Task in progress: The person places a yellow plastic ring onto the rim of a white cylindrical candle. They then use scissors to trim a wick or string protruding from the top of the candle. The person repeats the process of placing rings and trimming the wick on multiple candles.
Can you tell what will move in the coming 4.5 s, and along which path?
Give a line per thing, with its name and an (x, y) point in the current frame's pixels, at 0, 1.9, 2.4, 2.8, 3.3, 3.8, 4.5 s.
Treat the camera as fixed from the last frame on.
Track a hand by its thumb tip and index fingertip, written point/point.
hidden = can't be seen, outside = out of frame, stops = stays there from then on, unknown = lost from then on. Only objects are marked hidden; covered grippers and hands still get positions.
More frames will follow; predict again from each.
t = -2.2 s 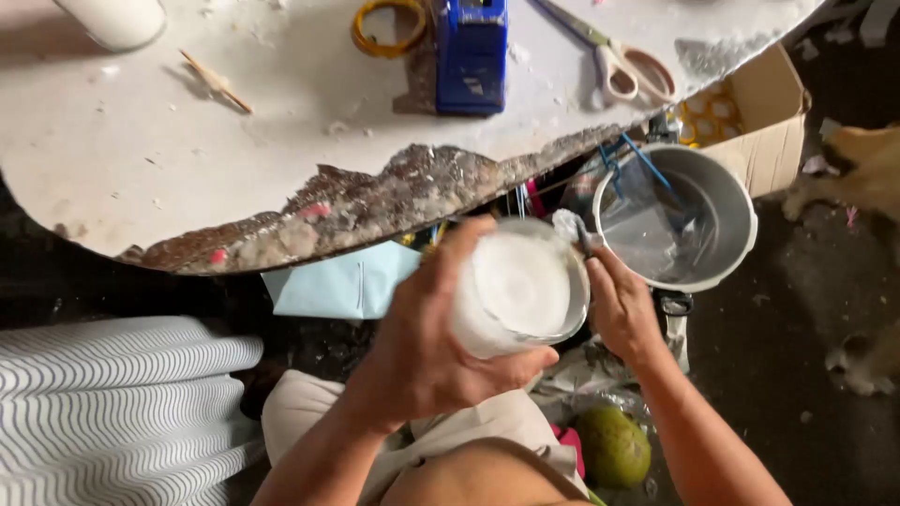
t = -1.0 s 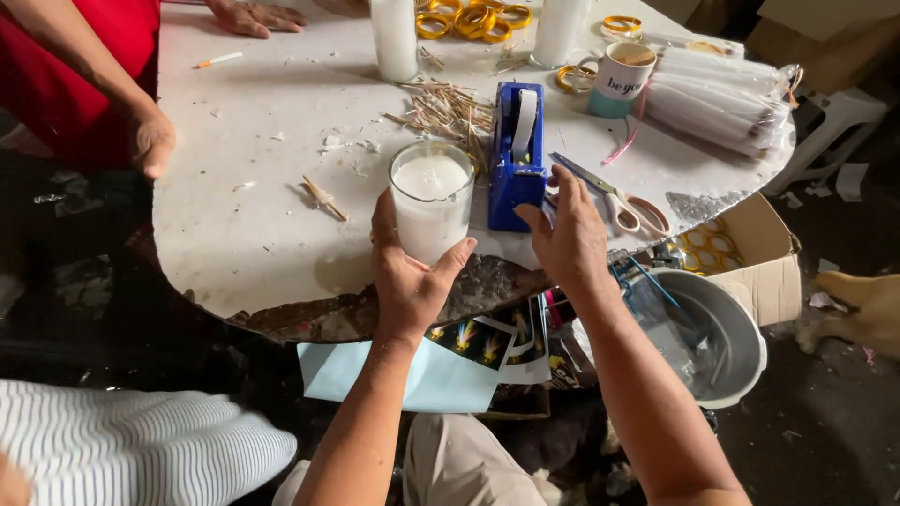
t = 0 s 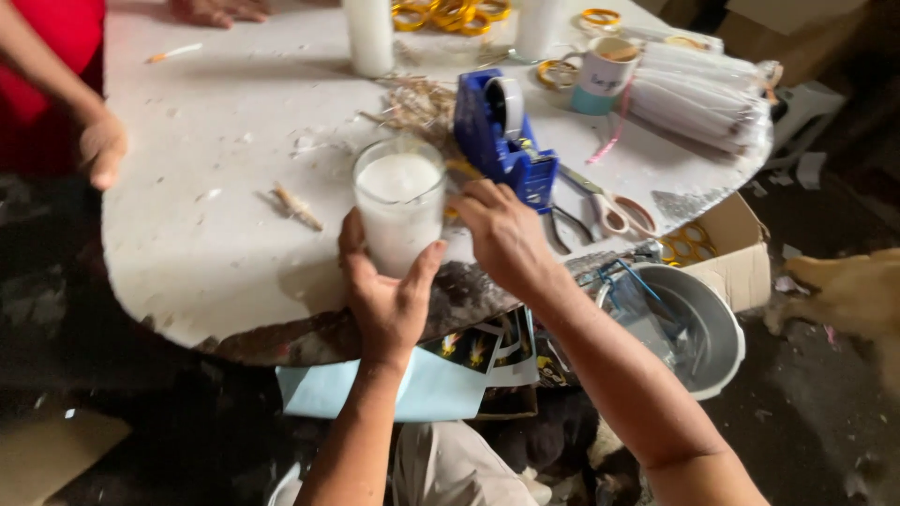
bunch of yellow plastic rings: (457, 14) (460, 15) (526, 51) (529, 57) (533, 65) (576, 128) (585, 120)
right hand: (461, 211)/(451, 209) (467, 45)/(467, 26) (537, 80)/(547, 65) unknown

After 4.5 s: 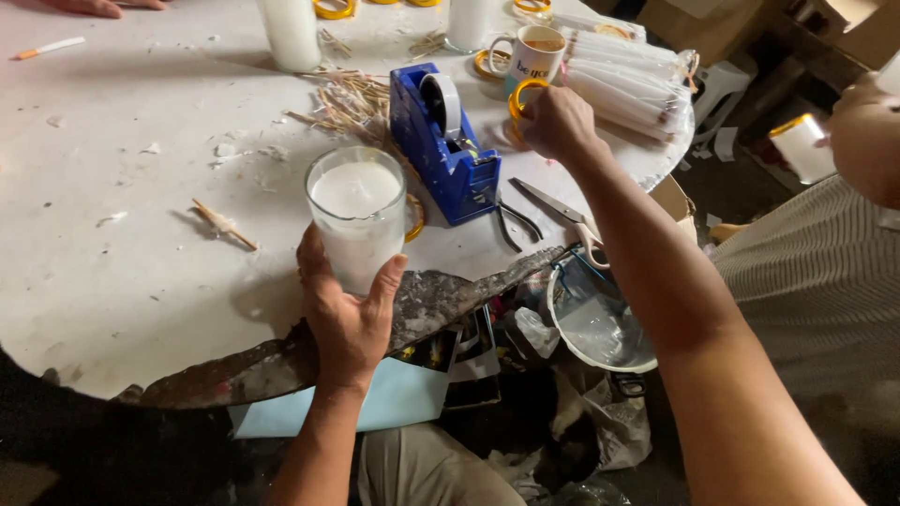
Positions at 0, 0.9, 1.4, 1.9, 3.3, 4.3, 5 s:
white candle in glass jar: (357, 218) (390, 213) (485, 368) (553, 430) (415, 274) (376, 245) (385, 232)
yellow plastic ring: hidden (486, 114) hidden hidden (595, 269) (369, 205) (380, 185)
left hand: (397, 258)/(320, 219) (437, 267)/(333, 188) (521, 420)/(457, 326) (540, 439)/(539, 415) (463, 311)/(372, 248) (411, 253)/(326, 178) (408, 233)/(337, 158)
right hand: (521, 121)/(530, 122) (491, 157)/(495, 150) unknown

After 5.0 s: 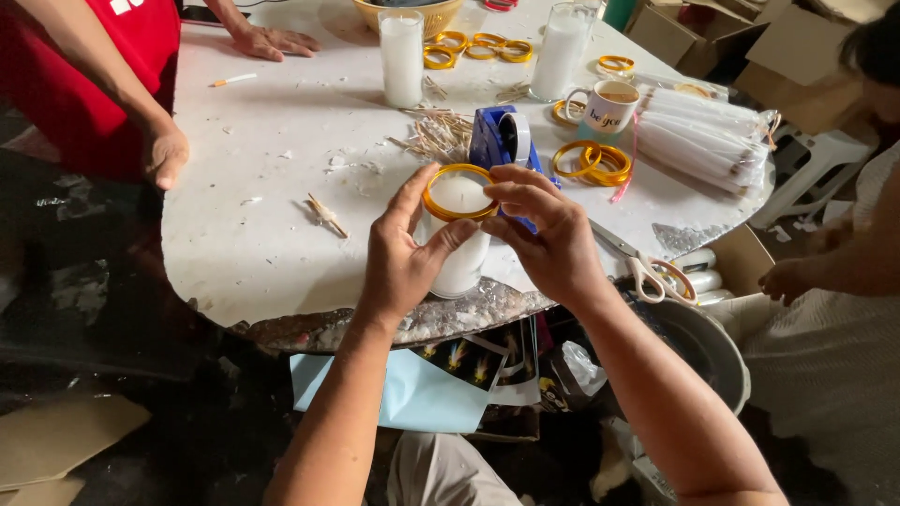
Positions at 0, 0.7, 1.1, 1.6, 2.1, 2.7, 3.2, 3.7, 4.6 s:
white candle in glass jar: (457, 233) (460, 229) (460, 229) (460, 229) (460, 229) (460, 216) (463, 209) (455, 236) (453, 230)
left hand: (476, 228)/(432, 166) (574, 240)/(571, 227) (549, 195)/(556, 207) (560, 216)/(568, 223) (414, 233)/(419, 234) (496, 207)/(406, 161) (504, 199)/(429, 154) (482, 238)/(450, 167) (492, 245)/(437, 168)
right hand: (483, 217)/(486, 183) (591, 200)/(622, 180) (627, 370)/(656, 356) (624, 363)/(639, 349) (603, 261)/(600, 257) (584, 261)/(579, 242) (572, 278)/(569, 254) (520, 191)/(508, 175) (517, 267)/(512, 273)

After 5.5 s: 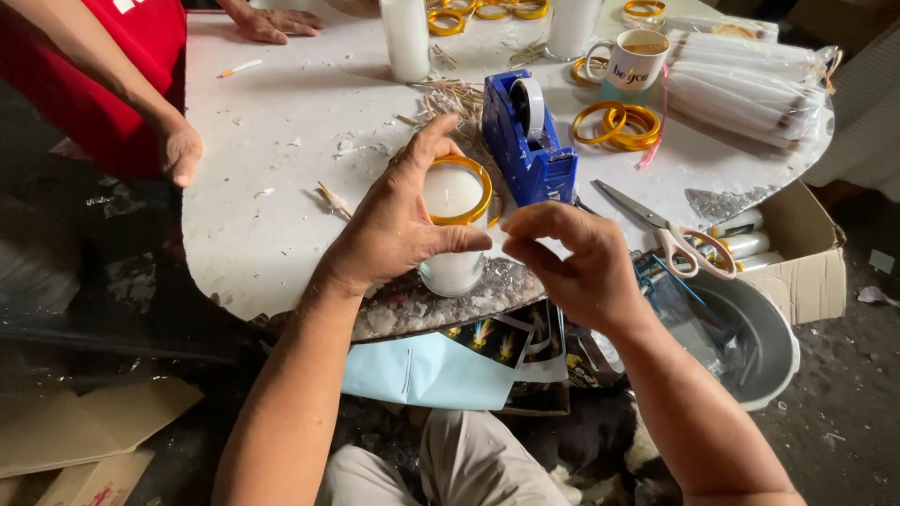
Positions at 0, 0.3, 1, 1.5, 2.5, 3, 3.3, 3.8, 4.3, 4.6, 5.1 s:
white candle in glass jar: (453, 225) (454, 230) (460, 233) (451, 235) (458, 228) (464, 223) (464, 227) (460, 208) (454, 215) stops
left hand: (492, 250)/(454, 124) (480, 241)/(465, 133) (484, 253)/(427, 165) (469, 267)/(404, 162) (506, 261)/(394, 178) (506, 244)/(437, 171) (503, 241)/(440, 170) (507, 228)/(431, 161) (592, 244)/(596, 263) (543, 170)/(579, 181) (566, 175)/(576, 188)
right hand: (503, 243)/(505, 233) (491, 210)/(516, 195) (503, 161)/(479, 152) (512, 184)/(492, 181) (488, 163)/(474, 159) (503, 177)/(492, 154) (493, 195)/(491, 157) (497, 192)/(513, 137) (562, 138)/(581, 103) (704, 333)/(755, 307) (625, 368)/(646, 354)

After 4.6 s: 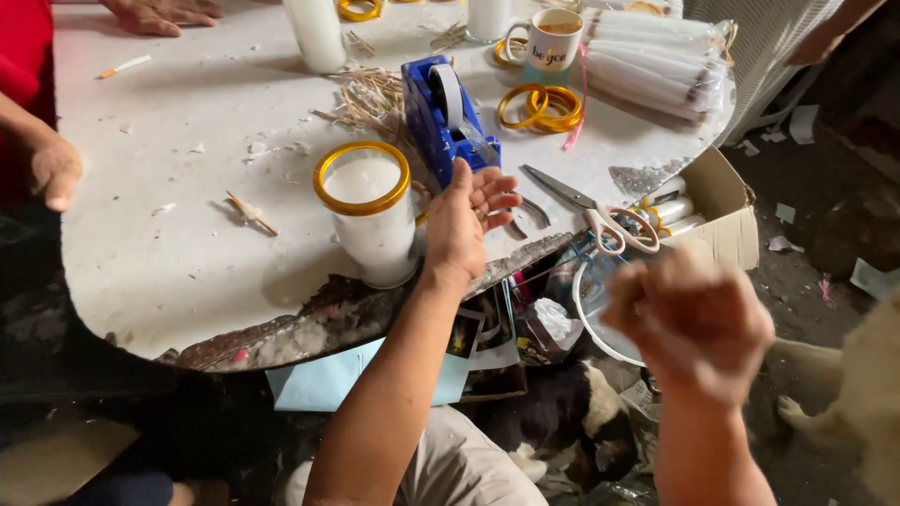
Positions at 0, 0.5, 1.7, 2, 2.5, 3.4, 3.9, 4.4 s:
white candle in glass jar: (370, 215) (370, 215) (370, 215) (370, 215) (374, 219) (370, 217) (370, 231) (371, 241)
yellow plastic ring: (361, 179) (361, 179) (361, 179) (361, 179) (366, 175) (361, 179) (361, 202) (361, 207)
left hand: (460, 161)/(500, 169) (486, 163)/(498, 176) (490, 203)/(505, 209) (295, 255)/(303, 256) (309, 166)/(303, 171) (385, 224)/(353, 208) (412, 251)/(315, 159) (399, 285)/(356, 164)
right hand: (620, 321)/(662, 292) (564, 351)/(581, 335) (581, 333)/(594, 305) (555, 280)/(562, 269) (524, 246)/(529, 237) (423, 144)/(416, 113) (422, 264)/(413, 229) (404, 214)/(393, 200)

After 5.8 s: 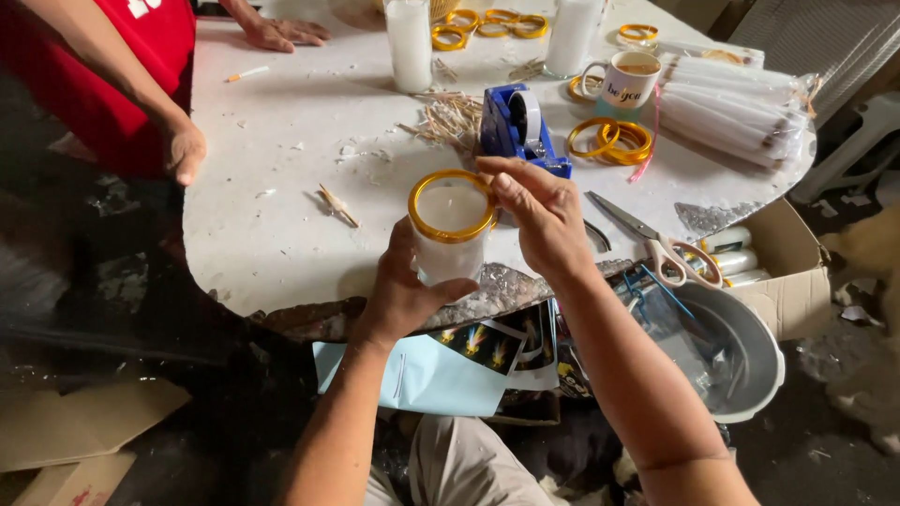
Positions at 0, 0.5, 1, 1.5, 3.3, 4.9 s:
white candle in glass jar: (451, 232) (451, 236) (451, 236) (672, 172) (671, 109) (660, 128)
white candle in glass jar: (409, 45) (409, 45) (409, 45) (409, 45) (391, 61) (406, 200)
small black cutting pliers: (596, 235) (596, 235) (596, 235) (596, 235) (596, 235) (574, 228)
yellow plastic ring: (453, 205) (453, 206) (446, 212) (719, 129) (685, 73) hidden
left hand: (467, 289)/(421, 206) (465, 282)/(437, 215) (462, 291)/(439, 221) (461, 276)/(443, 211) (415, 79)/(377, 59) (432, 250)/(374, 185)
right hand: (492, 178)/(479, 160) (515, 109)/(514, 151) (498, 261)/(496, 187) (618, 212)/(683, 144) (634, 184)/(657, 156) (562, 242)/(577, 221)

